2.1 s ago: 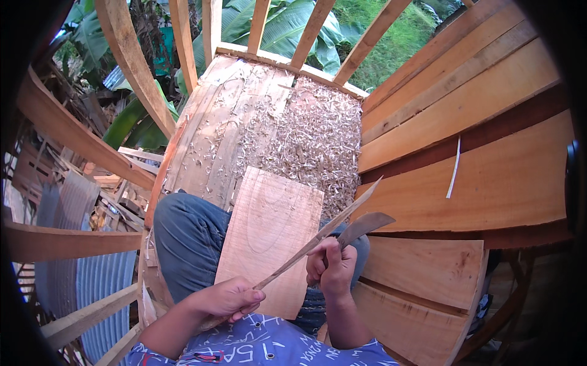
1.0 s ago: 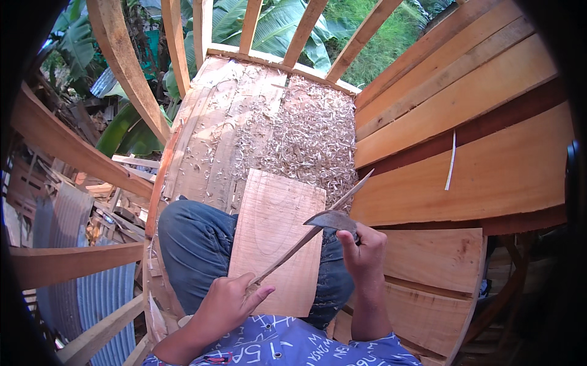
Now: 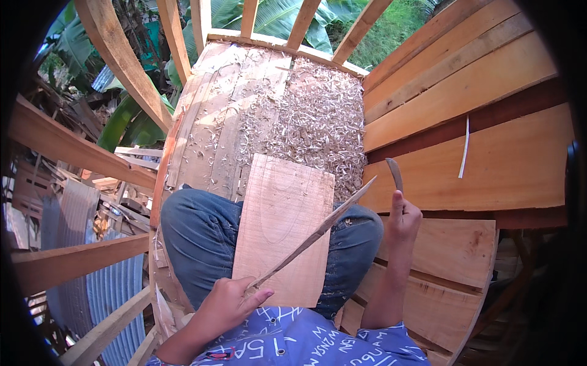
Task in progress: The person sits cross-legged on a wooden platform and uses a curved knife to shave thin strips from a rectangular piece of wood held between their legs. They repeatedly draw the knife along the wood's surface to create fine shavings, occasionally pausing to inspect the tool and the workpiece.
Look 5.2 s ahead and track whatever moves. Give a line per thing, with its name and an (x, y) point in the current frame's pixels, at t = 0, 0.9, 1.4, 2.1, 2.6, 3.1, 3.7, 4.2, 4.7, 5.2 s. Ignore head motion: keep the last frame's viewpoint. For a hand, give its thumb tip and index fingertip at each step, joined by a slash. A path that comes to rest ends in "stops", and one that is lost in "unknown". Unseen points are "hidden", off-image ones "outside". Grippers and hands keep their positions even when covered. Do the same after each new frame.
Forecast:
curved steel knife: (397, 179) (333, 221) (333, 225) (333, 224) (291, 247) (283, 252) (287, 246) (285, 250) (296, 240) (320, 218)
pointed carved wooden stick: (303, 247) (281, 231) (280, 235) (281, 236) (240, 264) (245, 275) (249, 275) (252, 279) (256, 277) (251, 281)
left hand: (267, 289)/(250, 299) (256, 275)/(248, 293) (251, 283)/(241, 300) (253, 282)/(242, 300) (221, 302)/(218, 313) (225, 307)/(223, 319) (228, 307)/(226, 319) (230, 312)/(227, 324) (231, 310)/(228, 321) (229, 313)/(226, 327)
right hand: (393, 193)/(393, 219) (330, 228)/(334, 236) (329, 233)/(334, 240) (331, 232)/(338, 242) (291, 256)/(310, 264) (283, 260)/(308, 269) (288, 253)/(315, 260) (286, 259)/(313, 265) (303, 240)/(328, 252) (320, 227)/(340, 242)

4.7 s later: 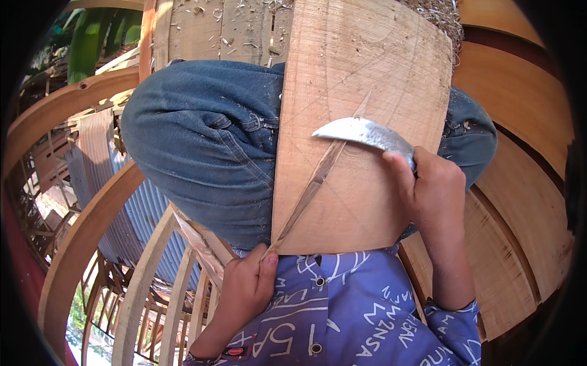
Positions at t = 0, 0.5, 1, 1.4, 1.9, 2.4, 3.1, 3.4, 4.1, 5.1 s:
curved steel knife: (380, 137) (420, 104) (411, 131) (397, 137) (386, 143) (385, 160) (369, 167) (426, 115) (378, 161) (397, 157)
pointed carved wooden stick: (309, 192) (300, 198) (296, 194) (283, 192) (272, 194) (303, 203) (310, 202) (311, 210) (317, 208) (318, 213)
left hand: (273, 254)/(269, 266) (269, 258)/(266, 272) (258, 252)/(257, 275) (256, 261)/(247, 276) (253, 254)/(258, 279) (266, 261)/(249, 281) (277, 259)/(256, 279) (275, 263)/(256, 282) (283, 261)/(263, 279) (283, 265)/(263, 284)
right hand: (395, 144)/(426, 167) (422, 123)/(443, 153) (414, 149)/(427, 179) (401, 157)/(421, 181) (390, 164)/(412, 181) (391, 181)/(419, 200) (376, 186)/(406, 198) (434, 143)/(446, 168) (382, 180)/(414, 193) (407, 176)/(429, 191)

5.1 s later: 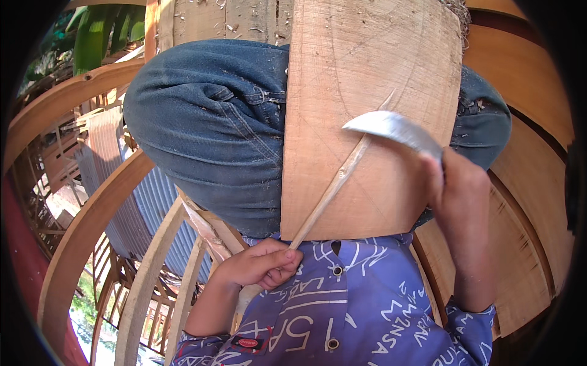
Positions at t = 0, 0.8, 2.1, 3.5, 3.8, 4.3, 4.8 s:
curved steel knife: (408, 135) (435, 96) (420, 149) (413, 106) (394, 109) (336, 133) (407, 122)
pointed carved wooden stick: (328, 195) (326, 196) (318, 191) (294, 178) (278, 169) (267, 171) (294, 200)
left hand: (293, 250)/(272, 271) (292, 249)/(273, 270) (300, 255)/(295, 264) (271, 236)/(274, 251) (264, 222)/(266, 241) (253, 207)/(245, 236) (262, 238)/(279, 267)
right hand: (419, 152)/(443, 170) (436, 119)/(454, 147) (421, 169)/(438, 185) (405, 139)/(387, 153) (394, 145)/(381, 162) (344, 158)/(380, 161) (412, 147)/(431, 154)

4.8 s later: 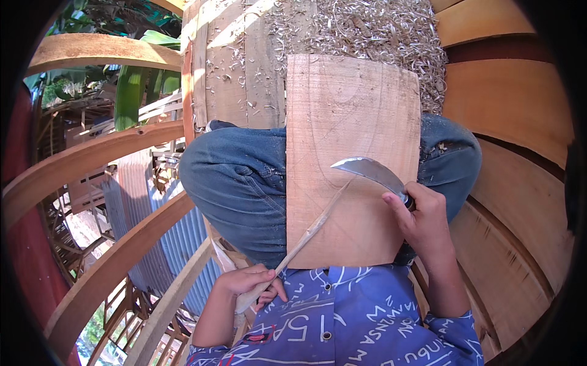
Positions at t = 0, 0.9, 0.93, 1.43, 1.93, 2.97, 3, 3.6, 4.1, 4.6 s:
curved steel knife: (382, 177) (365, 212) (362, 215) (382, 206) (364, 218) (409, 179) (423, 172) (376, 214) (364, 236) (381, 212)
pointed carved wooden stick: (302, 242) (318, 253) (317, 254) (318, 254) (320, 253) (319, 256) (319, 256) (324, 253) (321, 254) (325, 247)
left hand: (275, 270)/(287, 297) (284, 288)/(272, 311) (284, 288)/(271, 310) (285, 286)/(270, 308) (287, 287)/(272, 308) (288, 286)/(272, 306) (289, 286)/(272, 306) (295, 283)/(286, 302) (294, 280)/(282, 301) (296, 278)/(286, 299)
right hand: (384, 196)/(404, 199) (374, 229)/(396, 240) (374, 229)/(395, 241) (387, 224)/(405, 239) (372, 235)/(393, 246) (417, 203)/(429, 220) (430, 192)/(439, 213) (383, 230)/(404, 242) (371, 248)/(398, 254) (382, 226)/(409, 235)

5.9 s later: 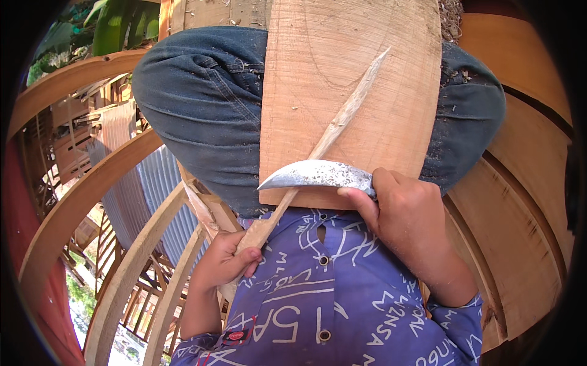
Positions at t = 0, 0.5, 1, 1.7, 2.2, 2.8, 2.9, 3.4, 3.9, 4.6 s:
curved steel knife: (338, 176) (338, 155) (340, 151) (320, 170) (397, 73) (407, 92) (411, 93) (332, 148) stops
pointed carved wooden stick: (317, 154) (314, 126) (319, 126) (315, 130) (316, 133) (312, 128) (311, 130) (315, 127) stops
left hand: (259, 246)/(258, 256) (277, 201)/(274, 222) (282, 197)/(276, 222) (280, 198)/(274, 226) (281, 200)/(275, 227) (277, 198)/(273, 227) (277, 198)/(273, 227) (281, 198)/(275, 228) stops
right hand: (346, 191)/(387, 197) (343, 173)/(384, 180) (347, 164)/(391, 173) (327, 187)/(372, 187) (391, 94)/(424, 123) (409, 108)/(443, 134) (406, 115)/(442, 142) (342, 162)/(386, 169) (340, 165)/(382, 168) (337, 160)/(385, 161)

